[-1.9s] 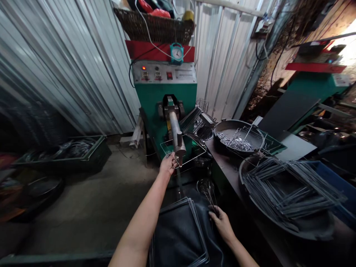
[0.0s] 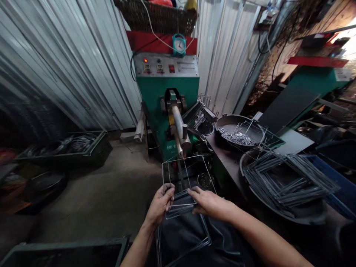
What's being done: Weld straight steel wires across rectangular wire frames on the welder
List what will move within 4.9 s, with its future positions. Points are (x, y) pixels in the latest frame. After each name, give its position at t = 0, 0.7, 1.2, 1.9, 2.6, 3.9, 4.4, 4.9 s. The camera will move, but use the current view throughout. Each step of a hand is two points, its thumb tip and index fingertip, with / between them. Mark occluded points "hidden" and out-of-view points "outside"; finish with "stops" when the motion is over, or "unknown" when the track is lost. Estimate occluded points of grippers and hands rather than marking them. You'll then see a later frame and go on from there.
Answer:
rectangular wire frame with cross wires: (188, 185) (181, 156) (177, 148) (180, 150) (175, 183) (173, 191) stops
bunch of straight steel wires: (190, 204) (195, 163) (192, 156) (217, 188) (221, 186) (189, 212) (190, 211) (191, 207)
left hand: (174, 189)/(174, 188) (171, 156)/(169, 157) (168, 147)/(165, 149) (170, 150)/(168, 152) (162, 183)/(161, 184) (159, 193)/(160, 193) stops
right hand: (195, 215)/(185, 192) (197, 165)/(197, 166) (191, 156)/(191, 155) (213, 178)/(214, 178) (220, 181)/(219, 179) (199, 214)/(188, 198) (202, 217)/(191, 199) (201, 213)/(191, 197)

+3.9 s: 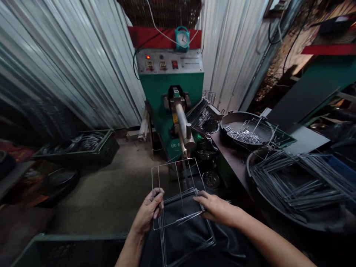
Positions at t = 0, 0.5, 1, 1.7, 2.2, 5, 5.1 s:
rectangular wire frame with cross wires: (177, 192) (179, 195) (179, 193) (177, 162) (175, 148) hidden hidden
bunch of straight steel wires: (194, 214) (195, 213) (195, 208) (200, 161) (195, 147) (206, 177) (211, 182)
left hand: (163, 193)/(164, 193) (165, 197)/(166, 195) (165, 194)/(165, 193) (165, 161)/(164, 162) (162, 149)/(160, 151) (179, 205)/(179, 195) (179, 204)/(181, 199)
right hand: (203, 216)/(192, 200) (207, 219)/(195, 201) (206, 215)/(195, 198) (198, 162)/(197, 165) (191, 149)/(192, 151) (206, 185)/(205, 184) (209, 187)/(208, 184)

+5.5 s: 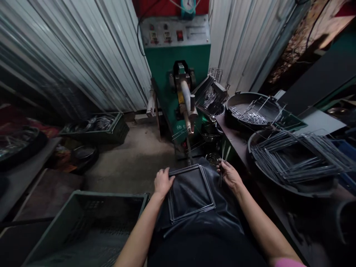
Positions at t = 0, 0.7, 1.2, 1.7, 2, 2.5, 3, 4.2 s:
rectangular wire frame: hidden (188, 188) (182, 180) (183, 178) (182, 178) (172, 174) (185, 168) (188, 161)
bunch of straight steel wires: (224, 163) (223, 162) (215, 162) (186, 151) (186, 154) (196, 165) (204, 178) (203, 167)
left hand: (174, 176)/(172, 169) (165, 171)/(167, 173) (166, 165)/(168, 168) (166, 168)/(169, 170) (167, 169)/(170, 171) (142, 159)/(146, 161) (164, 147)/(166, 150) (176, 139)/(176, 139)
right hand: (221, 162)/(220, 160) (223, 164)/(222, 161) (214, 168)/(212, 166) (189, 158)/(188, 157) (189, 161)/(191, 162) (202, 166)/(201, 168) (202, 184)/(198, 165) (200, 181)/(195, 162)

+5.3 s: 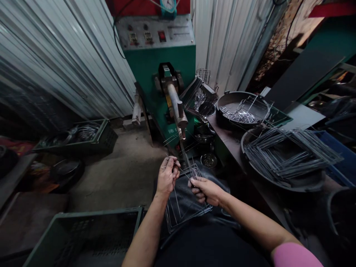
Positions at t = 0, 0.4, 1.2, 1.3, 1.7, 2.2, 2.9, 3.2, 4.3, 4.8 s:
rectangular wire frame: (186, 185) (186, 189) (180, 192) (180, 192) (182, 196) (182, 197) (180, 201) (180, 195) (180, 195) (185, 191)
bunch of straight steel wires: (196, 180) (193, 180) (189, 187) (189, 187) (189, 190) (188, 191) (186, 195) (191, 198) (202, 185) (200, 185)
left hand: (173, 159)/(176, 160) (173, 162)/(176, 163) (170, 167)/(173, 164) (169, 168)/(172, 165) (169, 169)/(172, 169) (170, 170)/(173, 171) (169, 172)/(172, 173) (166, 170)/(167, 165) (156, 175)/(160, 177) (167, 167)/(170, 166)
right hand: (190, 180)/(191, 186) (190, 183)/(193, 191) (186, 189)/(189, 201) (185, 191)/(189, 203) (184, 192)/(188, 203) (184, 194)/(188, 204) (181, 197)/(186, 207) (184, 196)/(183, 198) (194, 192)/(194, 183) (192, 195)/(191, 185)

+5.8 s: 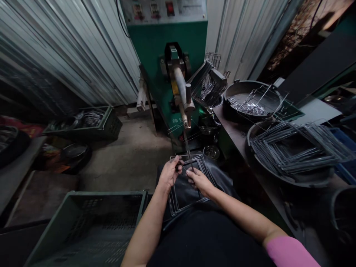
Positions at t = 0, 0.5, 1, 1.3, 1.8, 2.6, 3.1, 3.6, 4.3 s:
rectangular wire frame: (188, 182) (189, 182) (188, 183) (188, 183) (188, 182) (187, 173) (203, 153) stops
bunch of straight steel wires: (193, 172) (194, 172) (193, 172) (191, 174) (189, 176) (210, 177) (186, 179) (192, 175) (188, 179)
left hand: (179, 156)/(181, 158) (179, 156)/(182, 160) (181, 159)/(181, 158) (180, 160)/(181, 160) (178, 159)/(180, 161) (166, 151)/(169, 154) (177, 132)/(180, 136) unknown
right hand: (185, 171)/(188, 175) (187, 173)/(189, 179) (187, 174)/(189, 179) (186, 176)/(188, 180) (185, 182)/(185, 184) (207, 188)/(205, 177) (195, 182)/(186, 167) (195, 179)/(188, 164) (196, 184)/(188, 167)

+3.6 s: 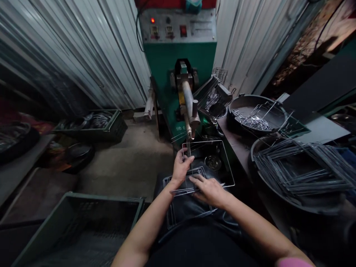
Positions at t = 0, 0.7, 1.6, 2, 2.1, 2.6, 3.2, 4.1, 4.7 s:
rectangular wire frame: (207, 165) (205, 167) (196, 186) (194, 185) (196, 185) (187, 178) (188, 171) (196, 166) (196, 164)
bunch of straight steel wires: (192, 190) (187, 193) (280, 219) (273, 221) (263, 205) (229, 173) (188, 184) (193, 185) (189, 179)
right hand: (195, 194)/(188, 177) (195, 200)/(188, 180) (274, 222)/(283, 220) (274, 221)/(271, 214) (263, 208)/(259, 200) (228, 175)/(226, 172) (198, 198)/(192, 174) (201, 190)/(192, 174) (199, 188)/(192, 172)

